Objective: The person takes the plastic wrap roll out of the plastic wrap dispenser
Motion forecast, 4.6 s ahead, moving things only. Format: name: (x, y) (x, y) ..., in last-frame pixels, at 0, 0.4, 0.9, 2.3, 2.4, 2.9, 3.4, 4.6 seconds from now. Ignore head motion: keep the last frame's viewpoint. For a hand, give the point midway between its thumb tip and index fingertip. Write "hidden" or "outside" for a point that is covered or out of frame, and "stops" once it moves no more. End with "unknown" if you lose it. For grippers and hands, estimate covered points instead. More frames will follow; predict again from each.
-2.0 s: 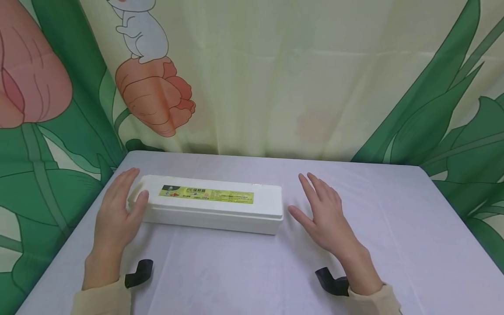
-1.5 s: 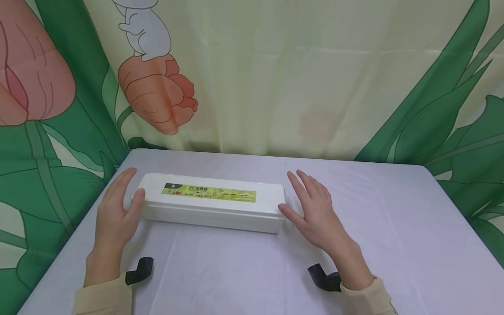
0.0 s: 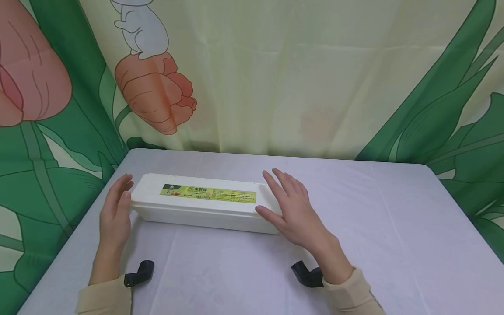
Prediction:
white dispenser lid with green label: (210, 195) (210, 195) (210, 195) (210, 195) (209, 195) (210, 195) (216, 186) (232, 179)
left hand: (127, 182) (127, 183) (131, 184) (139, 184) (139, 185) (139, 186) (143, 188) (155, 188)

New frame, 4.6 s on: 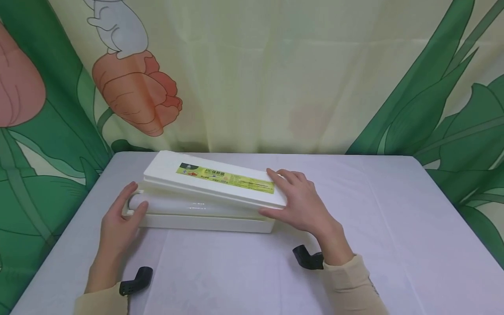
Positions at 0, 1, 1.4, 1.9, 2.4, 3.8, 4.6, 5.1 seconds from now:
white dispenser lid with green label: (221, 179) (241, 179) (247, 178) (257, 179) (265, 180) (281, 181) (288, 181) (296, 182)
right hand: (267, 191) (284, 193) (289, 193) (297, 196) (307, 198) (320, 201) (327, 201) (334, 202)

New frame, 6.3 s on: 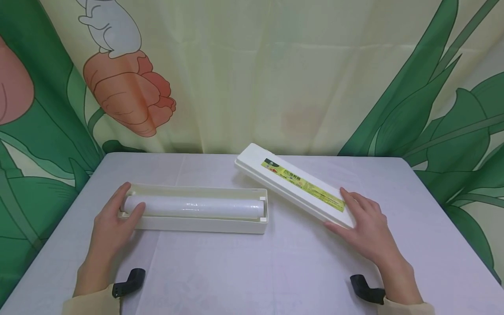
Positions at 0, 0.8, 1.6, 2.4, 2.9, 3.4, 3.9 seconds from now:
white dispenser lid with green label: (301, 186) (309, 189) (315, 192) (321, 195) (322, 196) (325, 197) (327, 198)
right hand: (336, 206) (344, 210) (349, 214) (355, 219) (357, 218) stops

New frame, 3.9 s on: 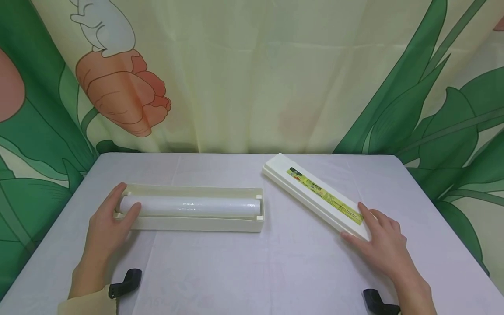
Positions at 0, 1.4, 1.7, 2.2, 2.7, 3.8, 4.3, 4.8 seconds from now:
white dispenser lid with green label: (322, 196) (334, 200) (334, 202) (334, 204) stops
right hand: (354, 217) (362, 221) (361, 222) (359, 225) (359, 224) (352, 216) (348, 212) (342, 210)

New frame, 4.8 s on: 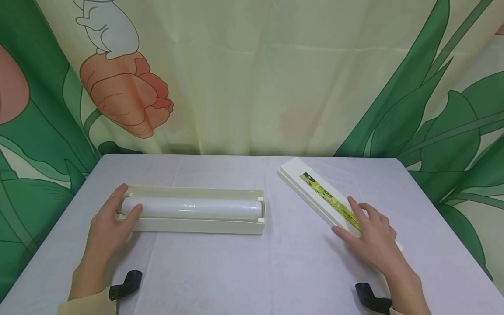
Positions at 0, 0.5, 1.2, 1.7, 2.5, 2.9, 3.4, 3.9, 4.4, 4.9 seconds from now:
right hand: (343, 212) (337, 210) (329, 208) (321, 207) (306, 203) (299, 201) (291, 201) (282, 198) (277, 198) (269, 198)

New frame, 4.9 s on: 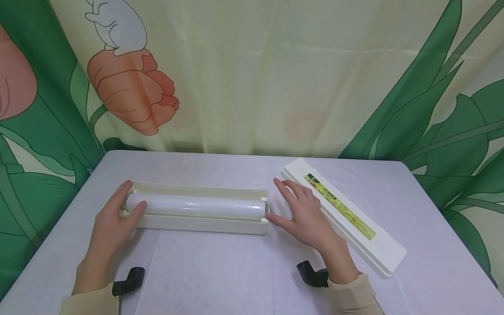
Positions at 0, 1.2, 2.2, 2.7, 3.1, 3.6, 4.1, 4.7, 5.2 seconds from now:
right hand: (273, 198) (254, 200) (246, 205) (244, 207) (244, 208) (241, 209) (239, 210) (238, 206) (238, 204)

